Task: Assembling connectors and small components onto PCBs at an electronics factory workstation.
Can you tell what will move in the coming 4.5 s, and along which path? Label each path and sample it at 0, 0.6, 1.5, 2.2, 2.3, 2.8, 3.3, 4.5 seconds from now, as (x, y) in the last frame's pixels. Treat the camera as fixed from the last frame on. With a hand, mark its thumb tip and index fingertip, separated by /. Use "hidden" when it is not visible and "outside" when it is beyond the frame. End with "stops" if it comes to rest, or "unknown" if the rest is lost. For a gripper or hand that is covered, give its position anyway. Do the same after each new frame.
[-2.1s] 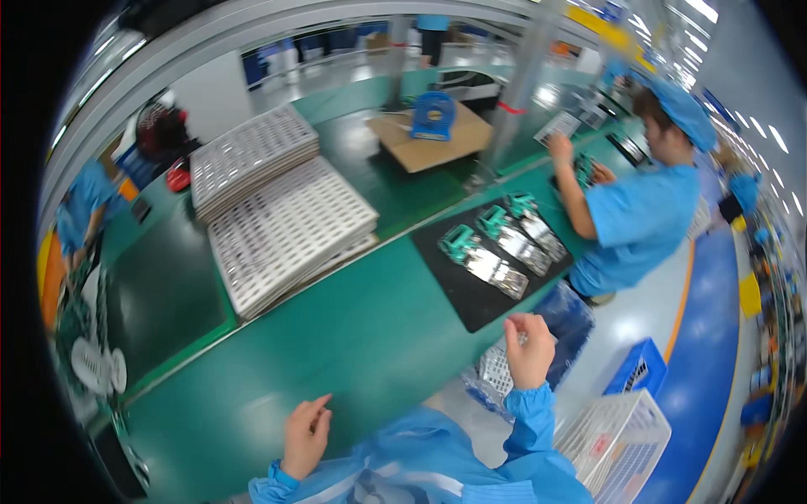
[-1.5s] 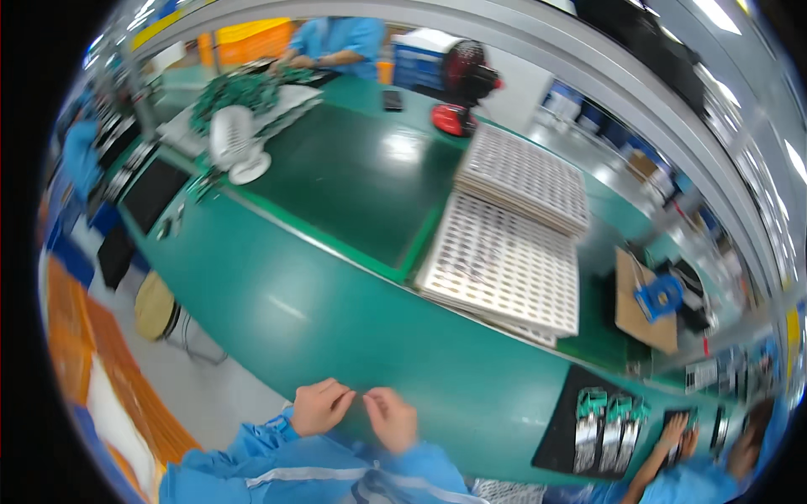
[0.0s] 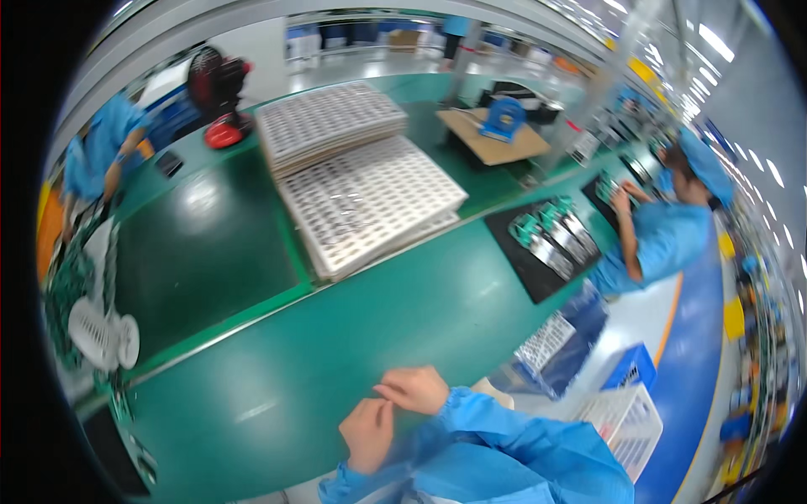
black mat tray for circuit boards: hidden hidden (215, 354) (215, 354) (215, 354) (255, 264) (262, 328) (262, 328)
circuit board with green housing: hidden hidden (183, 320) (183, 320) (183, 320) (233, 240) (211, 292) (211, 292)
circuit board with green housing: hidden hidden (199, 371) (199, 371) (199, 371) (251, 255) (234, 302) (234, 302)
circuit board with green housing: hidden hidden (218, 367) (218, 367) (218, 367) (260, 262) (258, 306) (258, 306)
left hand: (388, 406)/(386, 406) (401, 404)/(398, 406) (393, 432)/(390, 434) (244, 396)/(240, 381) (232, 373)/(236, 365) (220, 311)/(221, 312) (365, 408)/(369, 403) (420, 436)/(433, 411)
right hand: (378, 389)/(391, 389) (458, 371)/(464, 369) (461, 454)/(461, 448) (461, 462)/(463, 457) (473, 442)/(477, 441) (503, 391)/(505, 388) (500, 435)/(502, 428) (517, 393)/(514, 395)

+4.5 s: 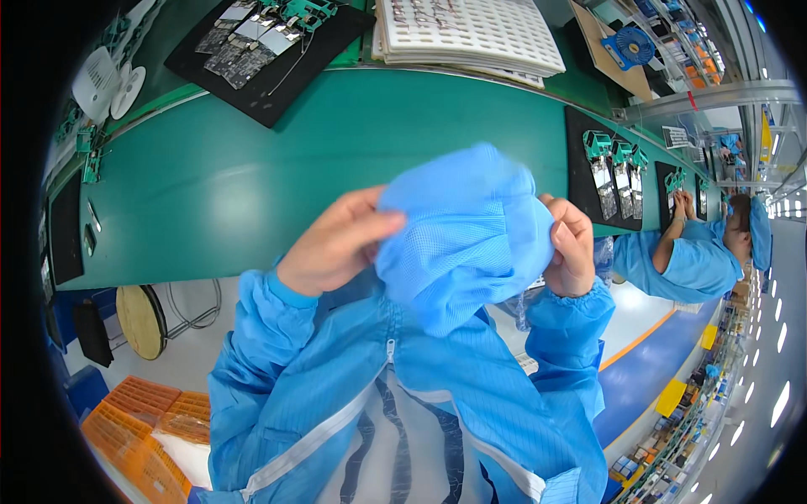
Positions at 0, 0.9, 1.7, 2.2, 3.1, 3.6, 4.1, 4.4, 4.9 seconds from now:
blue fabric cap: (464, 237) (413, 258) (408, 257) (409, 269) (372, 235) (387, 240) (368, 234) (386, 205) (404, 218)
left hand: (397, 219)/(431, 198) (402, 284)/(403, 258) (360, 242)/(358, 188) (398, 323)/(411, 268) (315, 252)/(323, 208) (362, 272)/(356, 215) (370, 262)/(345, 187) (390, 244)/(365, 176) (416, 262)/(446, 209)
right hand: (553, 227)/(542, 234) (470, 209)/(472, 199) (436, 257)/(442, 240) (404, 294)/(424, 272) (442, 229)/(425, 212) (451, 256)/(409, 220) (440, 259)/(412, 230) (416, 239)/(420, 232) (417, 253)/(447, 197)

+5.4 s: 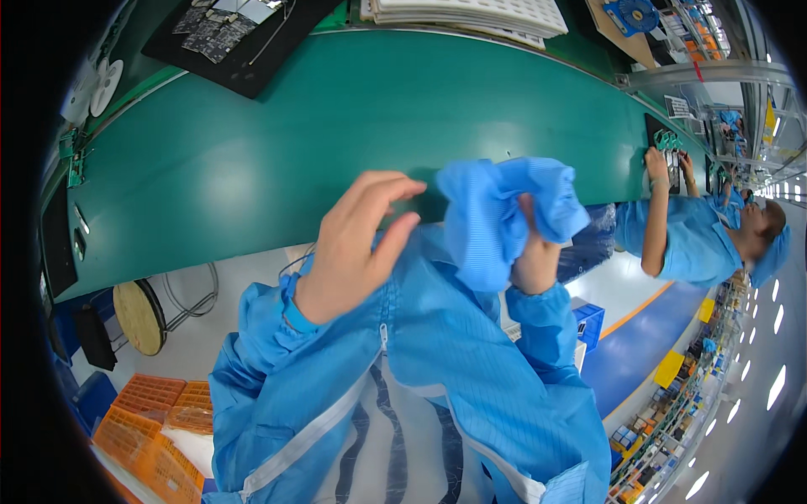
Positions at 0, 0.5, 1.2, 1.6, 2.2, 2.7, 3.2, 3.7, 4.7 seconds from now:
black mat tray for circuit boards: (240, 35) (240, 35) (240, 35) (240, 35) (240, 35) (240, 35) (213, 60) (300, 180) (414, 151)
blue fabric cap: (504, 217) (480, 321) (468, 319) (475, 302) hidden hidden hidden hidden hidden
circuit board with green housing: (194, 18) (194, 18) (194, 18) (194, 18) (194, 18) (194, 18) (174, 35) (218, 161) (346, 142)
circuit board with green housing: (221, 18) (221, 18) (221, 18) (221, 18) (221, 18) (221, 18) (203, 46) (285, 166) (411, 149)
circuit board with green housing: (249, 22) (249, 22) (249, 22) (249, 22) (249, 22) (249, 22) (230, 58) (346, 172) (478, 133)
left hand: (414, 226)/(419, 178) (439, 293)/(448, 278) (447, 284)/(456, 274) (451, 269)/(459, 256) (439, 306)/(448, 292) (161, 148)/(171, 130) (191, 141)/(193, 122) (323, 317)/(328, 311) (345, 230)/(347, 161)
right hand: (518, 206)/(515, 189) (480, 336)/(470, 304) (486, 323)/(475, 300) (491, 330)/(480, 282) (465, 340)/(468, 319) (365, 283)/(364, 278) (317, 243)/(308, 237) (424, 221)/(431, 230) (523, 185)/(519, 147)

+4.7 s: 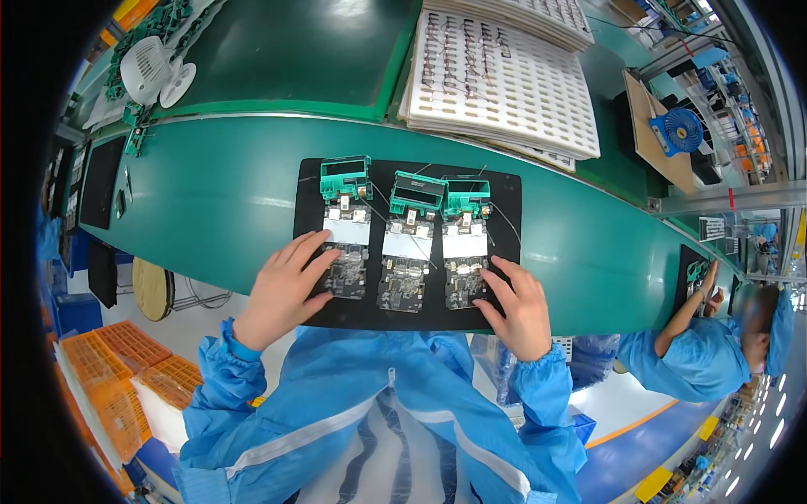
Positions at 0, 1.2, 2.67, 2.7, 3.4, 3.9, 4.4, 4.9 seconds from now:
circuit board with green housing: (347, 229) (332, 242) stops
tiny wired speaker component: hidden hidden hidden hidden (495, 158) (457, 219) (457, 202) (456, 195)
left hand: (324, 298)/(335, 252) (343, 222)/(351, 166) (368, 223)/(379, 181) (368, 223)/(379, 181) (415, 203)/(419, 161) (452, 232)/(462, 222) (459, 203)/(465, 196) (446, 213)/(468, 192)
right hand: (479, 303)/(482, 271) (481, 91)/(482, 89) (464, 99)/(465, 95) (464, 99)/(466, 96) (480, 174)/(475, 171) (471, 258)/(471, 253) (479, 228)/(479, 224) (482, 228)/(481, 224)

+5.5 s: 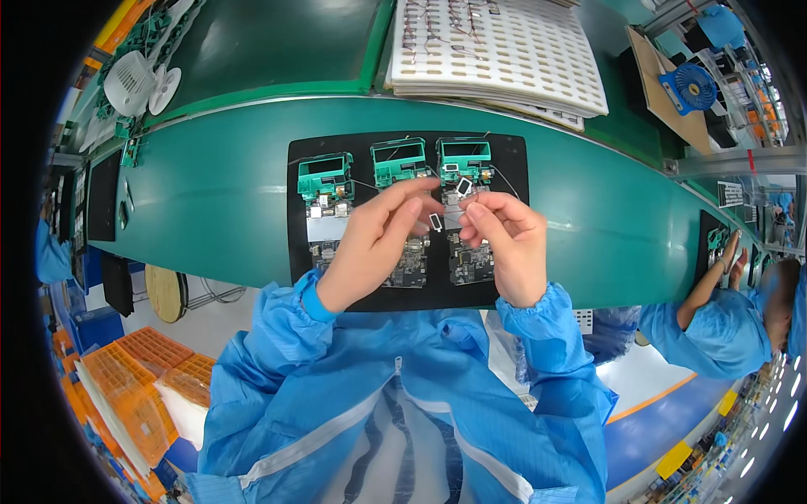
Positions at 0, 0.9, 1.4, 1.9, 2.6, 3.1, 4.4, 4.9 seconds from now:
tiny wired speaker component: (464, 186) (392, 187) stops
tiny wired speaker component: (436, 222) hidden hidden hidden (302, 238) (293, 210) (298, 191) (296, 196)
left hand: (420, 207)/(437, 186) (376, 187)/(380, 174) (363, 205)/(378, 173) (350, 217)/(366, 176) (296, 242)/(300, 232) (284, 209)/(286, 200) (279, 213)/(294, 192) (277, 216)/(287, 199)
right hand: (470, 209)/(463, 200) (393, 211)/(390, 204) (397, 209)/(395, 203) (395, 222)/(393, 215) (328, 244)/(329, 241) (311, 233)/(316, 230) (423, 180)/(430, 184) (456, 171)/(461, 177)

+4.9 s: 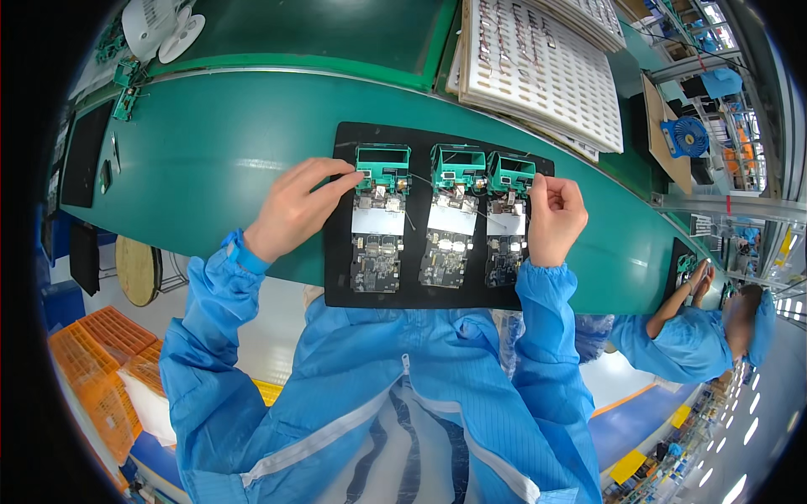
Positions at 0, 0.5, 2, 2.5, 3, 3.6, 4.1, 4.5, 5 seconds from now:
black mat tray for circuit boards: (441, 218) (441, 218) (441, 218) (441, 218) (441, 218) (441, 218) (419, 192) (515, 186) (603, 201)
circuit board with green housing: (378, 219) (378, 219) (378, 219) (378, 219) (378, 219) (378, 219) (386, 199) (511, 180) (622, 212)
circuit board with green housing: (451, 218) (451, 218) (451, 218) (451, 218) (451, 218) (451, 218) (418, 182) (528, 179) (626, 205)
circuit board with green housing: (507, 222) (507, 222) (507, 222) (507, 222) (507, 222) (507, 222) (484, 189) (576, 193) (646, 211)
left hand: (331, 193)/(357, 176) (336, 190)/(349, 177) (337, 175)/(339, 169) (410, 232)/(408, 221) (442, 264)/(438, 257) (465, 288)/(472, 279) (343, 214)/(335, 187) (469, 179)/(459, 158) (622, 226)/(609, 186)
right hand: (529, 179)/(531, 185) (500, 183)/(505, 183) (450, 182)/(455, 181) (439, 221)/(441, 218) (447, 269)/(454, 262) (594, 329)/(598, 333) (568, 301)/(573, 301) (568, 296)/(570, 295) (618, 302)/(616, 309)

